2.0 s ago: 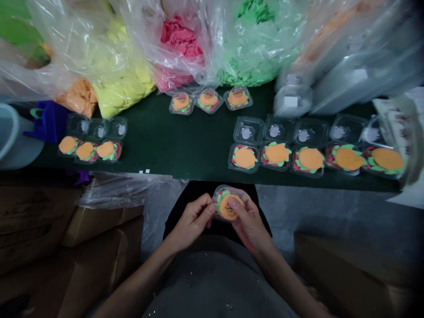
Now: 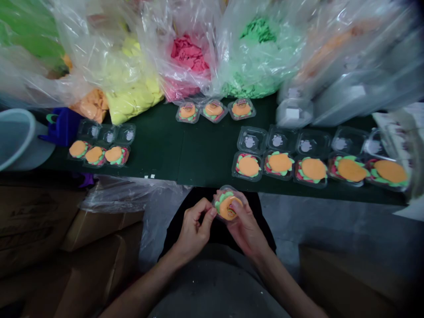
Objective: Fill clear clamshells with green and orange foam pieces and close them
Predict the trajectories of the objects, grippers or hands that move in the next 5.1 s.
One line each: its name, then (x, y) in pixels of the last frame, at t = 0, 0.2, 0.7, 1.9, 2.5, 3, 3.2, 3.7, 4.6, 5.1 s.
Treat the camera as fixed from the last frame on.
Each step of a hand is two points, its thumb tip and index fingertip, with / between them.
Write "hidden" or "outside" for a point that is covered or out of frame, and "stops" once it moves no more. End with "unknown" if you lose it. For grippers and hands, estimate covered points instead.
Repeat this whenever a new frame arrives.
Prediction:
clear clamshell with foam burger: (228, 204) (223, 199) (222, 202) (210, 186) (203, 177) (197, 165) (173, 142) (166, 112) stops
clear clamshell with foam burger: (119, 149) (119, 149) (119, 149) (119, 149) (119, 149) (119, 149) (119, 149) (118, 151) (206, 188) (209, 196)
left hand: (214, 207)/(211, 220) (211, 202)/(208, 212) (213, 201)/(209, 204) (205, 176)/(202, 177) (201, 164)/(198, 165) (192, 152)/(191, 154) (170, 131)/(167, 136) (127, 129)/(134, 124) (215, 154)/(214, 157) (198, 194)/(220, 181)
right hand: (232, 200)/(231, 194) (228, 193)/(224, 188) (224, 200)/(224, 194) (207, 180)/(207, 175) (196, 165)/(202, 163) (193, 151)/(195, 152) (184, 158)/(177, 148) (153, 143)/(145, 138) (220, 182)/(204, 184) (228, 179)/(204, 185)

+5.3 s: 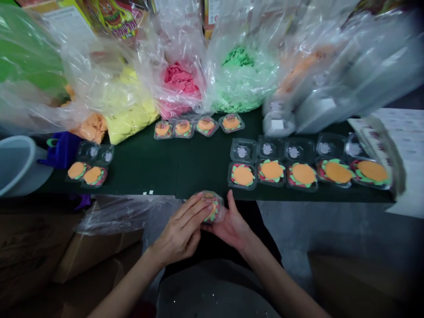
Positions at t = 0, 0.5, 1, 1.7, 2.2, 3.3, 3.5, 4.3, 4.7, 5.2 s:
clear clamshell with foam burger: (211, 208) (210, 207) (208, 208) (209, 207) (206, 208) stops
left hand: (195, 226)/(213, 208) (201, 236)/(216, 221) (200, 239)/(208, 222) (199, 223)/(199, 204) (212, 216)/(197, 200) (211, 214)/(196, 195) (212, 210)/(196, 193) (197, 218)/(192, 215) (202, 215)/(184, 199) (144, 215)/(148, 215)
right hand: (229, 189)/(202, 196) (222, 193)/(205, 199) (213, 201)/(204, 201) (213, 197)/(205, 197) (210, 195)/(201, 198) (209, 192)/(198, 196) (208, 192)/(198, 196) (210, 192)/(200, 195) (208, 193)/(198, 196) (208, 198)/(202, 197)

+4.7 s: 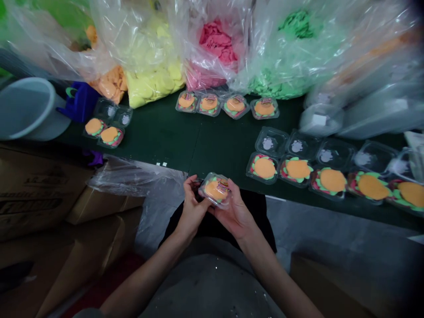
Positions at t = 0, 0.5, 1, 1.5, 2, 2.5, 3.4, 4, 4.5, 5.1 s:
clear clamshell with foam burger: (216, 190) (217, 190) (218, 191) (217, 196) (225, 221) (224, 220) (227, 215) (218, 226) (222, 219) (229, 211)
left hand: (214, 197)/(197, 178) (156, 184)/(159, 184) (204, 191)/(204, 207) (205, 191)/(200, 207) (216, 208)/(206, 221) (218, 204)/(207, 217) (222, 199)/(213, 208) (225, 214)/(217, 216) (219, 204)/(214, 206) (218, 196)/(217, 198)
right hand: (226, 177)/(214, 178) (225, 182)/(217, 180) (220, 188)/(212, 186) (228, 189)/(223, 188) (231, 205)/(235, 210) (231, 206)/(233, 210) (237, 203)/(236, 204) (222, 212)/(223, 215) (229, 204)/(230, 208) (227, 219)/(223, 205)

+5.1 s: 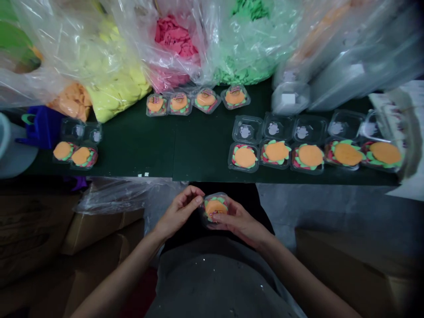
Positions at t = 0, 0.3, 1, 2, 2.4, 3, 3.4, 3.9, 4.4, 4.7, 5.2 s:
clear clamshell with foam burger: (216, 209) (211, 216) (210, 215) (211, 218) (215, 225) (222, 218) (219, 219) (220, 215) (220, 204) (219, 196) (220, 192)
left hand: (202, 197)/(204, 199) (189, 198)/(206, 200) (199, 203)/(211, 200) (202, 203)/(194, 216) (208, 207)/(199, 219) (214, 202)/(205, 215) (209, 203)/(202, 216) (218, 198)/(208, 209) (206, 200)/(202, 214) (206, 198)/(207, 209) (209, 201)/(212, 210)
right hand: (214, 218)/(211, 203) (214, 220)/(210, 204) (214, 216)/(206, 204) (215, 213)/(214, 205) (218, 212)/(225, 215) (222, 212)/(221, 208) (226, 204)/(228, 207) (214, 220)/(215, 206) (217, 202)/(220, 196) (219, 192)/(221, 189) (221, 187)/(223, 187)

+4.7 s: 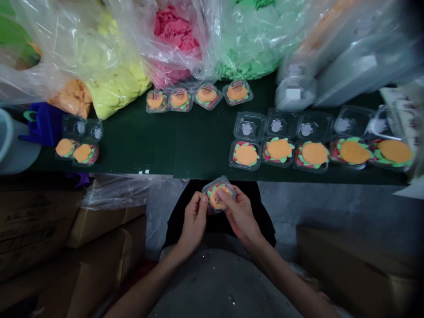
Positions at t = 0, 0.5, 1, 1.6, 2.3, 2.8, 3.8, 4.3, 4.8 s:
clear clamshell with foam burger: (219, 194) (221, 190) (220, 190) (219, 190) (217, 208) (215, 212) (205, 189) (214, 210) (216, 209)
left hand: (206, 196)/(208, 207) (209, 199)/(212, 208) (209, 199)/(211, 210) (208, 198)/(209, 209) (206, 202)/(199, 210) (209, 201)/(201, 209) (193, 186)/(191, 196) (203, 196)/(202, 195) (209, 199)/(205, 203)
right hand: (219, 190)/(222, 187) (222, 185)/(224, 185) (222, 186)/(225, 187) (222, 185)/(225, 188) (225, 201)/(226, 197) (222, 196)/(225, 200) (213, 200)/(215, 177) (215, 215)/(211, 185) (216, 207)/(215, 199)

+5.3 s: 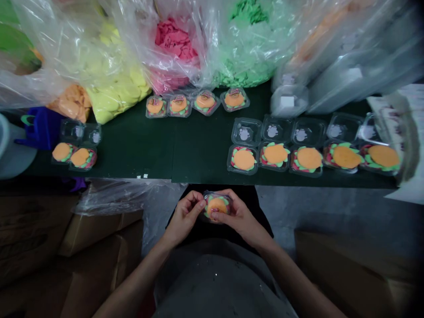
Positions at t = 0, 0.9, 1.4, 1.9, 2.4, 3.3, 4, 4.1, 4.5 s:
clear clamshell with foam burger: (217, 207) (218, 222) (211, 205) (187, 182) (126, 120) (132, 115) stops
clear clamshell with foam burger: (84, 153) (84, 153) (84, 153) (84, 153) (84, 153) (142, 163) (188, 177) (196, 184) (210, 192)
left hand: (206, 199)/(203, 205) (206, 211)/(200, 221) (195, 196)/(194, 207) (176, 183)/(173, 189) (118, 117)/(122, 131) (164, 153)/(166, 157) (189, 143)/(192, 143) (190, 158)/(200, 152) (202, 218)/(221, 207)
right hand: (213, 215)/(216, 197) (223, 208)/(224, 208) (229, 190)/(216, 188) (204, 201)/(200, 177) (196, 180)/(189, 171) (192, 203)/(185, 197) (206, 175)/(189, 179) (218, 175)/(195, 181) (231, 182)/(208, 185)

